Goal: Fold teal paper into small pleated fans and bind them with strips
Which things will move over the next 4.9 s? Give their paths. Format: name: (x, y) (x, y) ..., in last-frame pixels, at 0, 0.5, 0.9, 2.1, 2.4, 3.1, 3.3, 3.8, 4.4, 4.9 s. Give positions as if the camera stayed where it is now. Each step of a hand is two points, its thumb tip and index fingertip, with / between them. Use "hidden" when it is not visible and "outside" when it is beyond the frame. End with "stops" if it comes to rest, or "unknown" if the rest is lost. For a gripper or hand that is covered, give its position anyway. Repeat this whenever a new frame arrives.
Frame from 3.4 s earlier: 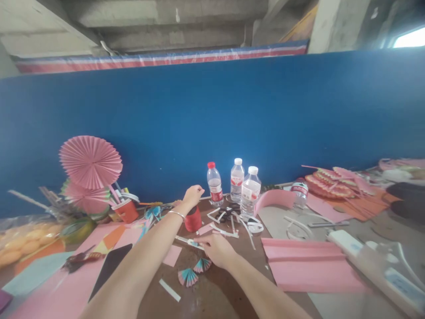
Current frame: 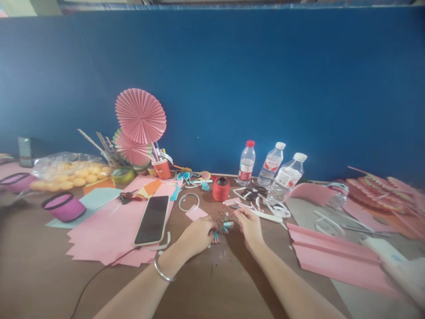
small teal and pink pleated fan: (216, 237) (223, 232) (217, 221) (223, 220) (223, 221) (221, 222) (221, 223) (219, 220) (230, 239) (217, 217)
left hand: (211, 234)/(220, 235) (224, 233)/(223, 232) (218, 222)/(215, 223) (220, 220)/(221, 221) (218, 221)/(218, 222) (223, 222)/(219, 226) (222, 221)/(217, 226) (221, 218)/(219, 224) (223, 234)/(224, 237) (214, 214)/(214, 220)

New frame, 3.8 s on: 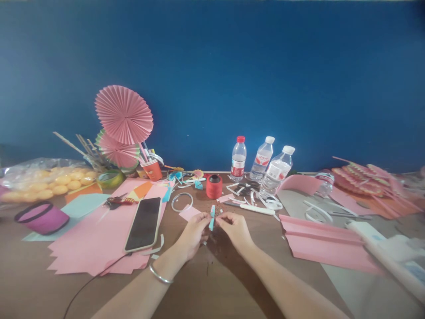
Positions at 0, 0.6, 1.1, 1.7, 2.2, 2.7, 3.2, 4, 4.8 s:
small teal and pink pleated fan: (212, 218) (225, 236) (211, 215) (217, 228) (217, 228) (217, 228) (215, 219) stops
left hand: (214, 216)/(213, 222) (217, 232)/(219, 235) (207, 212)/(208, 219) (216, 222)/(215, 229) (211, 220)/(214, 224) (212, 221)/(212, 225) (210, 216)/(211, 221) (207, 209)/(205, 216) (212, 225)/(215, 226)
right hand: (219, 219)/(215, 222) (222, 221)/(227, 229) (218, 228)/(216, 230) (223, 220)/(220, 225) (221, 226)/(217, 233) (223, 218)/(222, 226) (217, 230)/(213, 234) (212, 224)/(211, 228) (220, 212)/(216, 218)

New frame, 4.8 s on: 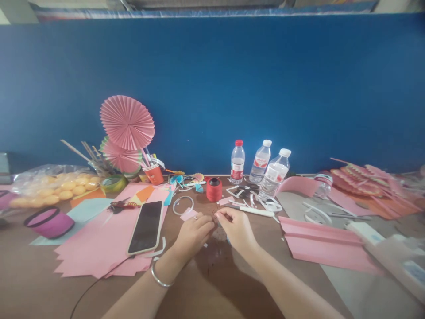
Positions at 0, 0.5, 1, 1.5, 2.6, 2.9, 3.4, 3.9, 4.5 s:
small teal and pink pleated fan: (215, 219) (216, 220) (214, 219) (214, 216) (215, 217) (216, 217) (212, 216) (214, 222) (217, 232)
left hand: (212, 227)/(215, 228) (209, 217)/(211, 219) (207, 214)/(208, 217) (206, 219)/(208, 220) (211, 226)/(214, 227) (209, 221)/(211, 224) (205, 215)/(207, 217) (208, 217)/(208, 220) (211, 224)/(211, 228)
right hand: (219, 214)/(216, 220) (213, 236)/(214, 241) (213, 229)/(212, 233) (219, 220)/(222, 225) (217, 222)/(214, 225) (215, 227)/(209, 224) (212, 227)/(205, 222) (210, 223)/(210, 230) (217, 217)/(216, 221)

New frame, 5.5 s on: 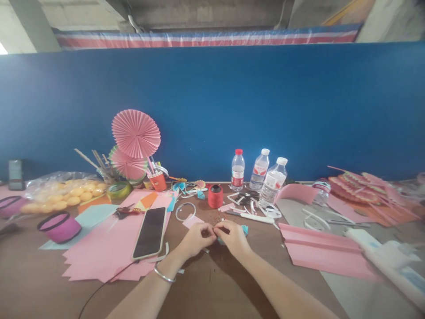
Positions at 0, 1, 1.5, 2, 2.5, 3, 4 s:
small teal and pink pleated fan: (220, 240) hidden hidden (212, 237) (211, 239) (214, 235) hidden
left hand: (214, 238)/(213, 240) (216, 233)/(216, 236) (216, 231)/(216, 233) (213, 228)/(215, 231) (214, 228)/(215, 231) (212, 227)/(214, 229) (214, 231)/(213, 235)

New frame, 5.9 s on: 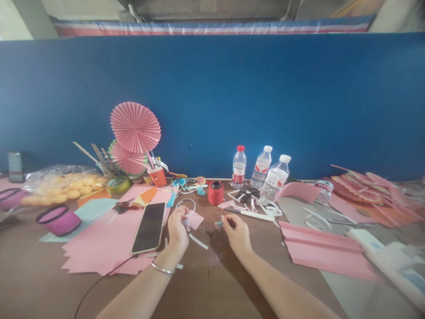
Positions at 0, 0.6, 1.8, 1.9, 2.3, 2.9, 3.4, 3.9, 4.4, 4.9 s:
small teal and pink pleated fan: (218, 224) (231, 211) (222, 215) (222, 215) (222, 214) (222, 213) (223, 214) (223, 214) (223, 217) (222, 220)
left hand: (184, 211)/(189, 212) (184, 208)/(186, 208) (220, 218)/(223, 218) (221, 218)/(223, 219) (220, 219)/(221, 220) (219, 219)/(220, 220) (218, 219)/(220, 221) (219, 218)/(220, 220) (219, 216)/(220, 219) (223, 215)/(222, 220)
right hand: (225, 219)/(223, 221) (238, 209)/(236, 210) (225, 219)/(222, 221) (224, 219)/(222, 222) (224, 219)/(222, 222) (224, 221)/(222, 221) (225, 220)/(221, 223) (225, 221)/(223, 223) (225, 216)/(222, 217) (226, 216)/(223, 214)

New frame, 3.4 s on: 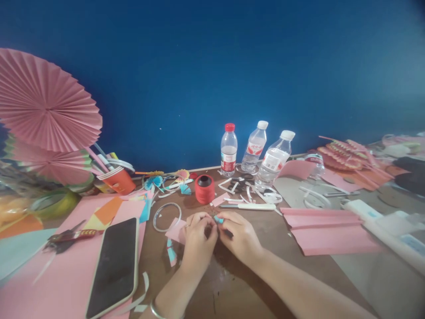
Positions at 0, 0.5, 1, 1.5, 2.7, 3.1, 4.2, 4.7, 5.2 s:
small teal and pink pleated fan: (218, 220) (218, 219) (219, 224) (220, 229) (219, 217) (219, 217) (215, 214) (219, 217) (220, 220)
left hand: (214, 226)/(216, 229) (214, 226)/(216, 227) (214, 223)/(216, 227) (219, 223)/(219, 229) (219, 222)/(218, 228) (219, 222)/(219, 229) (210, 216)/(211, 218) (215, 220)/(216, 224) (214, 221)/(215, 225)
right hand: (224, 227)/(219, 233) (223, 228)/(220, 231) (223, 223)/(218, 225) (224, 221)/(220, 221) (225, 226)/(221, 227) (227, 226)/(224, 227) (230, 224)/(226, 225) (222, 221)/(219, 222) (226, 219)/(224, 222)

